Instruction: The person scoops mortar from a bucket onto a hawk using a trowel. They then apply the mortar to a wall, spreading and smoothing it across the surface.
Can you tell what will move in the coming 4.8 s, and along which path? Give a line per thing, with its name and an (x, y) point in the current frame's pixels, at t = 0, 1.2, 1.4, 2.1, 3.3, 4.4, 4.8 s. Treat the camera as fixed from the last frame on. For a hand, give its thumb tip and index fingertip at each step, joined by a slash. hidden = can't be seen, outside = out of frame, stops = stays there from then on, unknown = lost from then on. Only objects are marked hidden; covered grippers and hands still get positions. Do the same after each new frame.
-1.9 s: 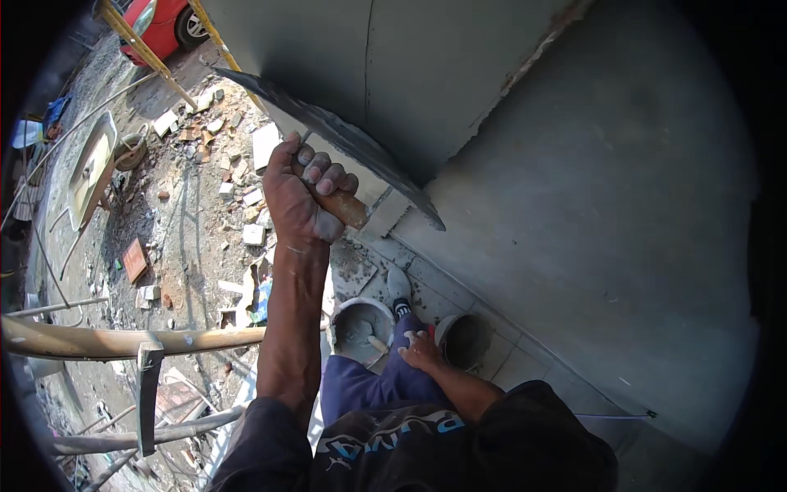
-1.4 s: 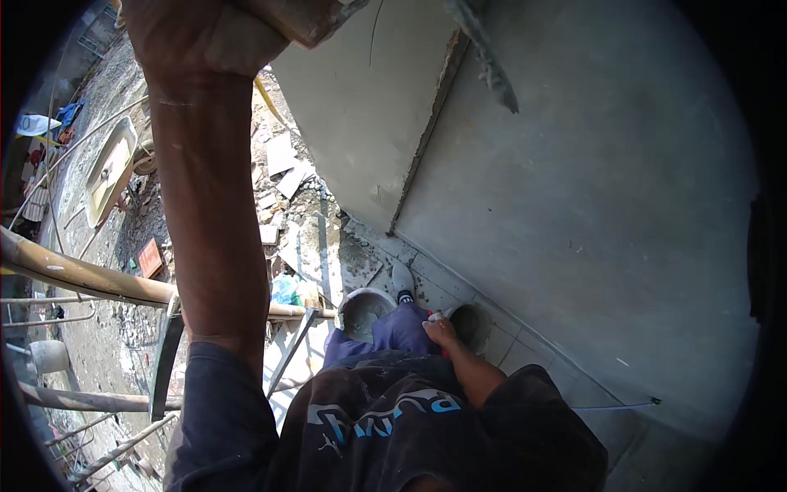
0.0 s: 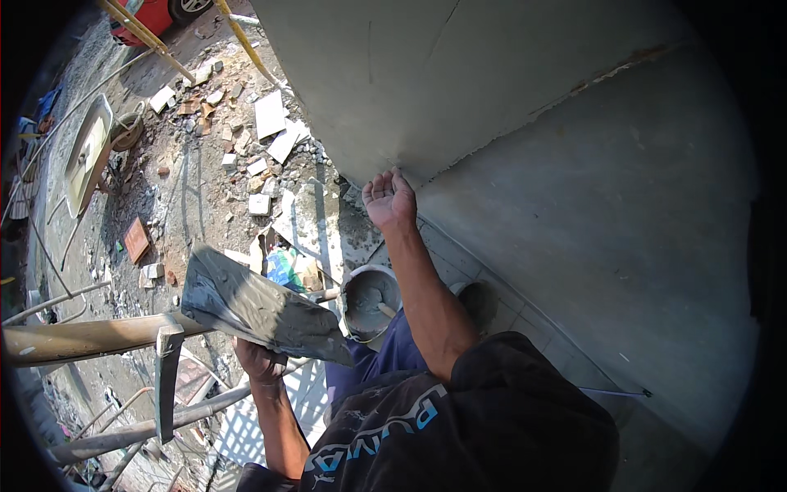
steel plastering trowel with wooden handle: (261, 307) (364, 181) (374, 162) (382, 184) hidden (378, 163) (376, 199)
left hand: (247, 325)/(253, 298) (346, 186)/(352, 195) (369, 175)/(376, 186) (365, 183)/(369, 193) unknown
right hand: (397, 171)/(394, 170) (437, 343)/(442, 326) (444, 342)/(449, 329) (457, 333)/(460, 326) (416, 302)/(420, 296) (465, 331)/(469, 328) (461, 329)/(465, 326)

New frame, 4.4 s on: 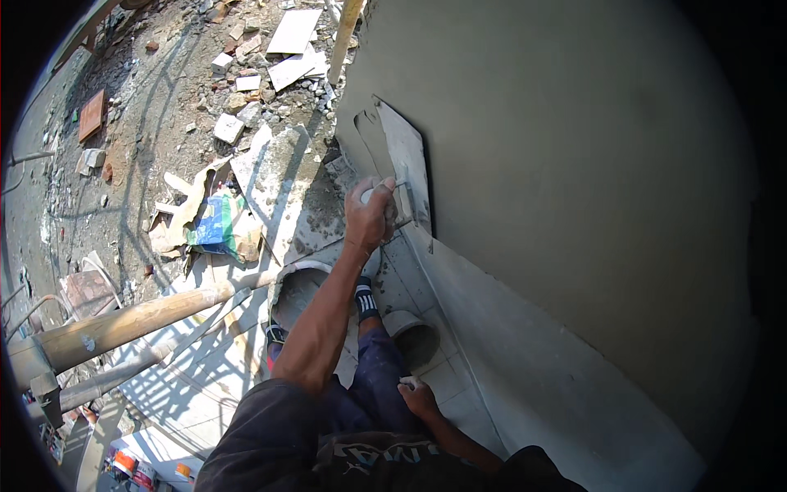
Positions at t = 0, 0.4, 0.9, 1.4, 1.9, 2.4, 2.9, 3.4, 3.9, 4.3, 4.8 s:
steel plastering trowel with wooden handle: (403, 170) (369, 204) (375, 165) (619, 195) hidden hidden hidden hidden hidden hidden hidden
left hand: (387, 183)/(384, 203) (351, 184)/(350, 199) (353, 148)/(349, 170) (560, 16)/(561, 124) unknown
right hand: (400, 385)/(403, 380) (396, 382)/(400, 377) (395, 380)/(397, 374) (368, 363)/(372, 355) (361, 334)/(363, 325) (372, 326)/(374, 323) (383, 329)/(377, 327) (372, 328)/(373, 326) (390, 326)/(393, 320) (412, 324)/(408, 324) (435, 335)/(430, 333)

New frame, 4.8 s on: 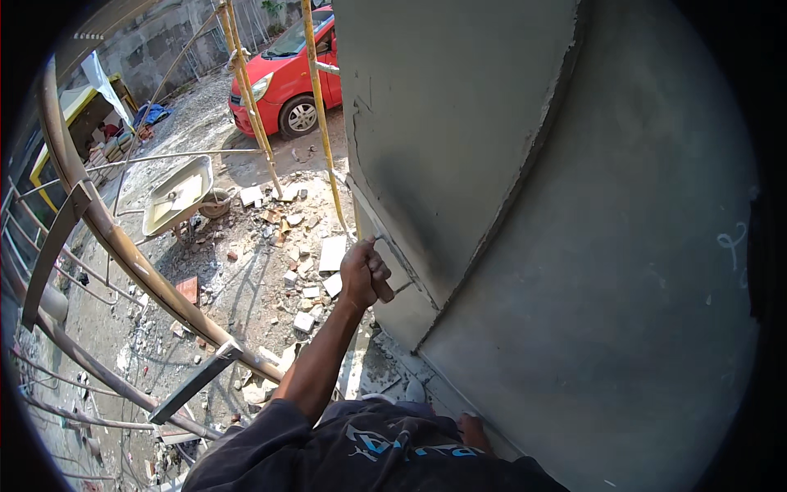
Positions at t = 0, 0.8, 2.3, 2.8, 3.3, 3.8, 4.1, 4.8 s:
steel plastering trowel with wooden handle: (389, 246) hidden (389, 309) (376, 261) (386, 123) (326, 218) (367, 313) (389, 305)
right hand: (462, 409)/(459, 411) (451, 394)/(449, 396) (463, 430)/(464, 432) (446, 427)/(446, 428) (437, 406)/(435, 408) (448, 396)/(446, 398) (464, 429)/(464, 430) (460, 436)/(460, 437)

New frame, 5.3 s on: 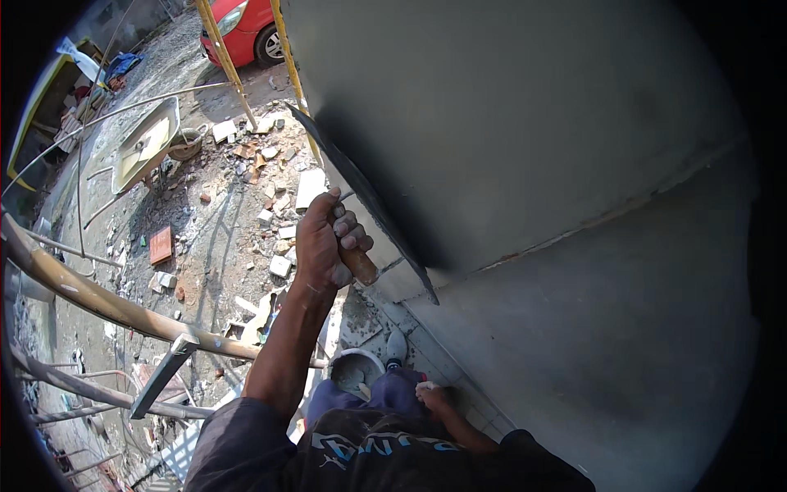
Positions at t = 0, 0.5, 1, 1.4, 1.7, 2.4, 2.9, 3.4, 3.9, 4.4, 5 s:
steel plastering trowel with wooden handle: (366, 207) (652, 48) (314, 86) (461, 251) (376, 259) outside (322, 131) (416, 279) (366, 177) (268, 145) (348, 333)
right hand: (416, 388)/(414, 387) (406, 371)/(411, 369) (415, 359)/(415, 360) (433, 398)/(432, 401) (435, 372)/(434, 374) (433, 380)/(430, 385) (433, 376)/(434, 375) (446, 396)/(450, 395) (443, 388)/(440, 391) (425, 369)/(423, 367) (351, 351)/(365, 338)

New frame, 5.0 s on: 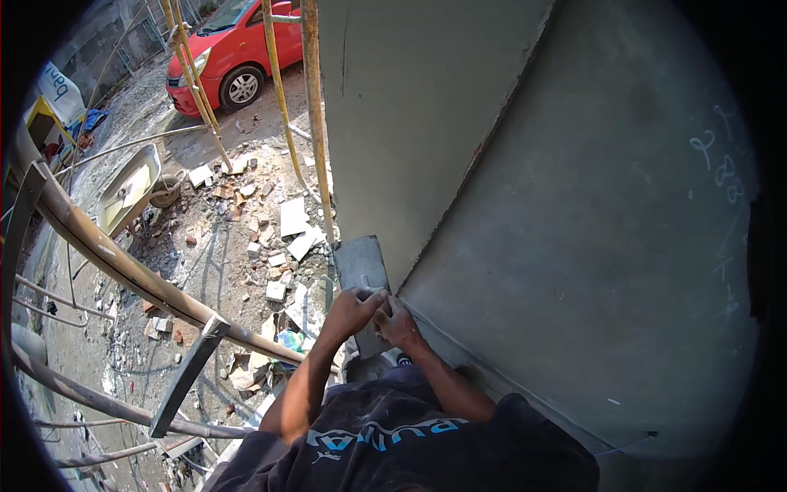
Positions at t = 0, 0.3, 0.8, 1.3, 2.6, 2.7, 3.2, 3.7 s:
steel plastering trowel with wooden handle: (366, 293) (403, 313) (423, 337) (422, 340) (408, 306) (401, 250) (399, 124) (441, 190)
left hand: (373, 283)/(363, 288) (390, 191)/(369, 171) (403, 173)/(379, 155) (393, 163)/(377, 154) (307, 261)/(305, 262) (295, 343)/(287, 340) (205, 342)/(200, 336) (84, 296)/(71, 283)
right hand: (372, 310)/(380, 301) (404, 329)/(415, 315) (426, 350)/(439, 337) (425, 353)/(436, 339) (420, 336)/(414, 329) (399, 300)/(404, 283) (373, 162)/(395, 142) (433, 239)/(439, 209)

